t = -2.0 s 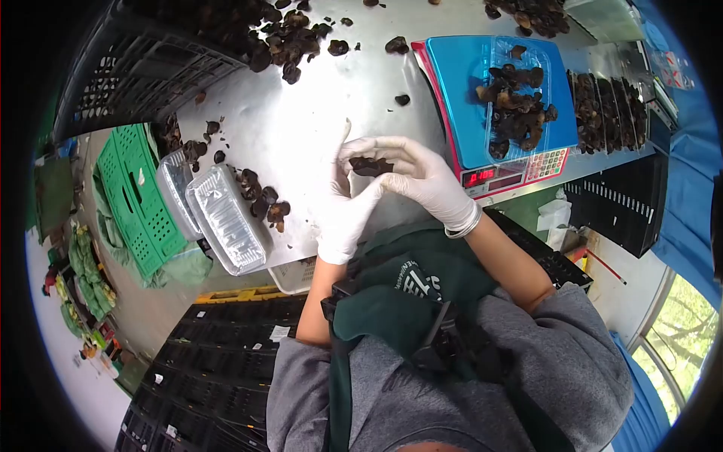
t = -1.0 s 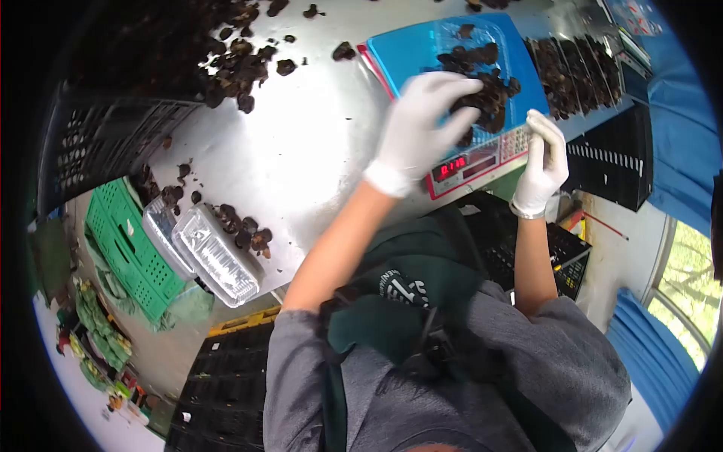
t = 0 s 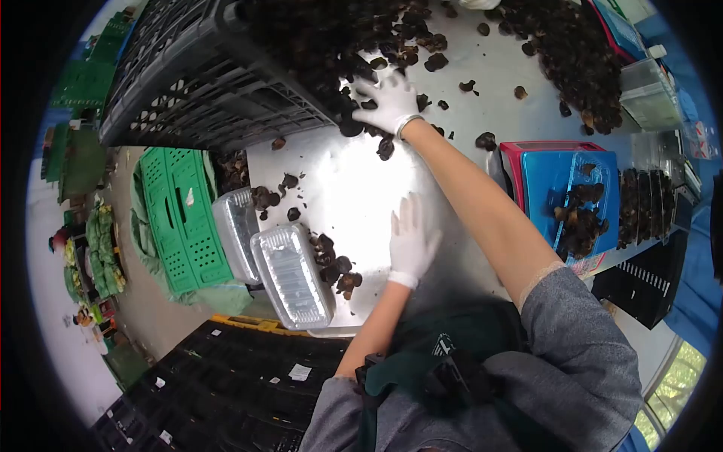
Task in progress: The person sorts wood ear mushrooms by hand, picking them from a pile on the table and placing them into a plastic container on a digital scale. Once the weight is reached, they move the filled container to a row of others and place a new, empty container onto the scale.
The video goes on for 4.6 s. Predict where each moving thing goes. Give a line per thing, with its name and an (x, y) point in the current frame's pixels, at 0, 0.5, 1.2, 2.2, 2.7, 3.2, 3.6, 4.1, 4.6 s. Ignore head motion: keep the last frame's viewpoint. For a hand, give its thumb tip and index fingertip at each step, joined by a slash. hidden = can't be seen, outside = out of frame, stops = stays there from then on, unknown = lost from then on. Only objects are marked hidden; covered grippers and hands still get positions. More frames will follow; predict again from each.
large handful of wood ear mushrooms: hidden hidden (451, 269) (451, 269) (452, 269) (519, 264) (625, 212) hidden hidden
left hand: (436, 230)/(418, 196) (411, 212)/(407, 185) (315, 161)/(306, 153) (402, 192)/(398, 181) (428, 277)/(430, 238) (469, 265)/(486, 228) (587, 186)/(614, 175) (459, 203)/(461, 173) (431, 270)/(433, 256)
right hand: (358, 108)/(361, 85) (418, 208)/(411, 181) (392, 127)/(385, 113) (430, 184)/(420, 179) (463, 285)/(461, 237) (496, 260)/(498, 230) (604, 208)/(613, 184) (634, 240)/(635, 224) (458, 253)/(451, 244)

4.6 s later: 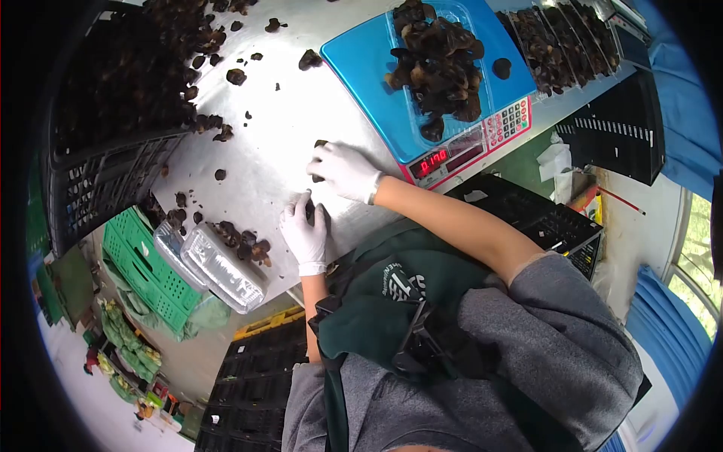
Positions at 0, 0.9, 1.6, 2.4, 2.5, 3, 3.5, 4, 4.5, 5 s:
clear plastic tray filled with mushrooms: (438, 68) (438, 68) (438, 68) (438, 68) (438, 68) (438, 68) (438, 68) (438, 68) (544, 46) (537, 51)
small cluster of wood ear mushrooms: (313, 203) (311, 138) (318, 140) stops
wood ear mushroom piece: (502, 69) (502, 69) (486, 28) hidden hidden hidden hidden hidden hidden hidden
left hand: (315, 206)/(307, 192) (313, 140)/(298, 117) (404, 93)/(397, 72) (441, 29)/outside (466, 36)/(457, 3) (437, 18)/outside (370, 12)/(370, 1) (372, 71)/(368, 59) (536, 56)/(523, 40) (560, 65)/(550, 51)
right hand: (327, 178)/(315, 172) (367, 166)/(354, 150) (502, 48)/(495, 33) (483, 46)/(489, 16) (456, 46)/(459, 14) (437, 24)/(428, 9) (525, 35)/(512, 25) (501, 94)/(495, 81) (574, 73)/(573, 62) (584, 62)/(582, 52)

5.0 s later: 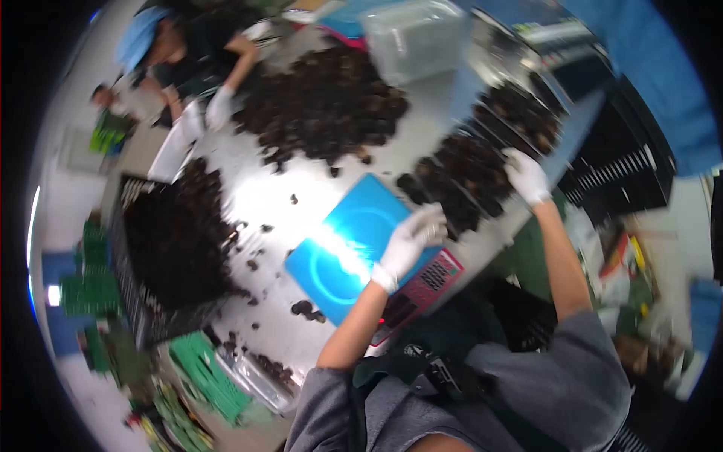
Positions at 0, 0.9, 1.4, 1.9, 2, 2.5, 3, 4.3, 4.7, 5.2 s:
clear plastic tray: hidden (262, 380) (219, 351) (334, 243) stops
stack of clear plastic trays: (264, 382) (264, 382) (264, 382) (264, 382) (264, 382) (264, 382) (271, 382) (313, 443) (317, 440) (320, 449)
small cluster of wood ear mushrooms: (307, 311) (307, 311) (307, 311) (299, 308) (305, 302) (314, 268) (327, 263) stops
small pile of mushroom scraps: (277, 370) (277, 370) (277, 370) (277, 370) (277, 370) (277, 370) (277, 370) (277, 370) (286, 379) (310, 407)
left hand: (435, 227)/(437, 207) (276, 384)/(276, 384) (242, 384)/(243, 381) (321, 333)/(310, 322) (302, 347)/(295, 340) (269, 408)/(266, 418) (282, 406)/(286, 406) outside outside/(333, 450) outside
right hand: (507, 167)/(505, 154) (371, 267)/(363, 264) (356, 309)/(348, 307) (299, 327)/(285, 311) (301, 319)/(291, 306) (292, 286)/(289, 279) (307, 321)/(301, 316) (232, 354)/(229, 353) (283, 392)/(277, 389) (245, 353)/(233, 342)

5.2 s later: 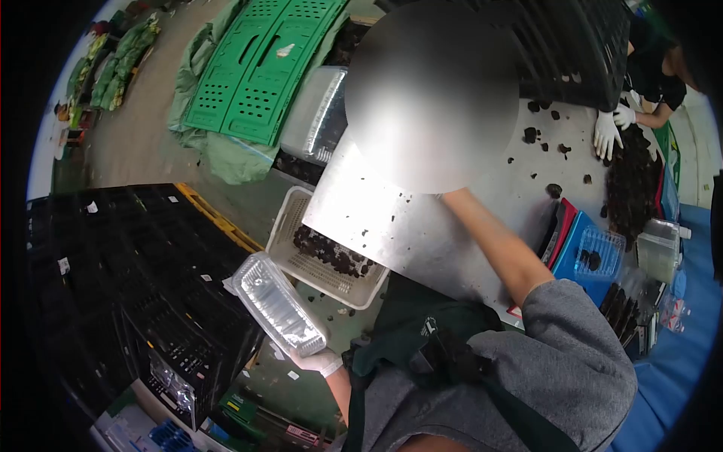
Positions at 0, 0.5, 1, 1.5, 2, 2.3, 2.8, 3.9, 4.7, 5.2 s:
stack of clear plastic trays: (279, 305) (285, 279) (324, 217) (336, 198) (361, 168) (381, 174) stops
left hand: (290, 348)/(281, 330) (294, 314)/(290, 293) (305, 288)/(306, 259) (314, 259)/(316, 236) (331, 215)/(334, 200) (360, 206)/(330, 189) (465, 251)/(454, 213) (459, 240)/(455, 211) (460, 240)/(458, 213) (614, 399)/(636, 388)
right hand: (414, 142)/(424, 116) (346, 226)/(337, 197) (443, 204)/(470, 180) (387, 273)/(379, 267) (467, 271)/(463, 277) (480, 281)/(473, 284) (490, 281)/(482, 278) (486, 295)/(486, 280) (469, 289)/(468, 279) (469, 290)/(469, 279)

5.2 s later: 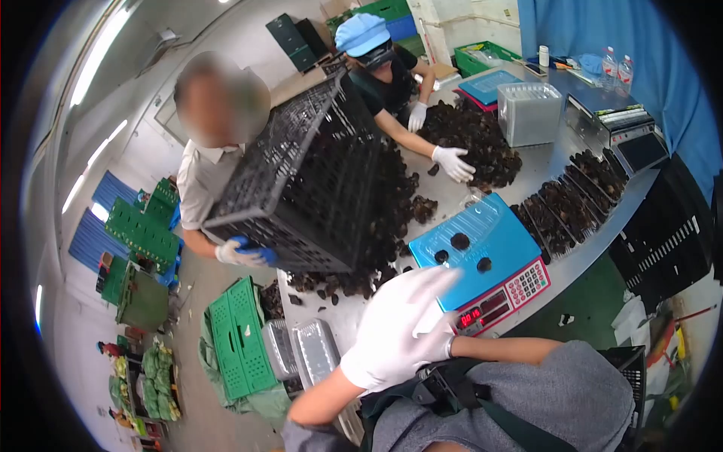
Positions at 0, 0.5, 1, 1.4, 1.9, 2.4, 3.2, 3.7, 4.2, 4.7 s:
wood ear mushroom piece: (483, 264) (483, 264) (483, 264) (483, 264) (471, 228) (478, 218) stops
left hand: (444, 317)/(453, 276) (610, 399)/(620, 378) (587, 399)/(607, 384) (405, 311)/(410, 304) (412, 331)/(415, 324) (399, 342)/(397, 333) (369, 328)/(364, 319) (347, 393)/(356, 391) (368, 324)/(345, 313) (360, 323)/(350, 313)
right hand: (424, 360)/(422, 354) (422, 357)/(421, 353) (427, 356)/(425, 353) (446, 307)/(444, 297) (472, 233)/(471, 228) (472, 274)/(470, 266) (377, 259)/(379, 248) (354, 269)/(353, 250) (380, 293)/(380, 271) (361, 300)/(359, 288)

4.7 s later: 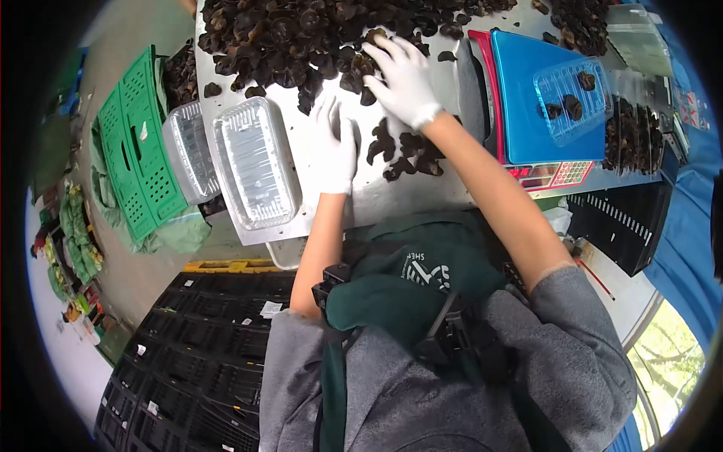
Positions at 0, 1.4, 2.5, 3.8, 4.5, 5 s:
left hand: (350, 120)/(334, 98) (296, 244)/(303, 232) (390, 150)/(353, 122) (316, 159)/(309, 142) (341, 183)/(338, 179) (338, 193)/(341, 176)
right hand: (365, 80)/(366, 56) (385, 156)/(374, 155) unknown

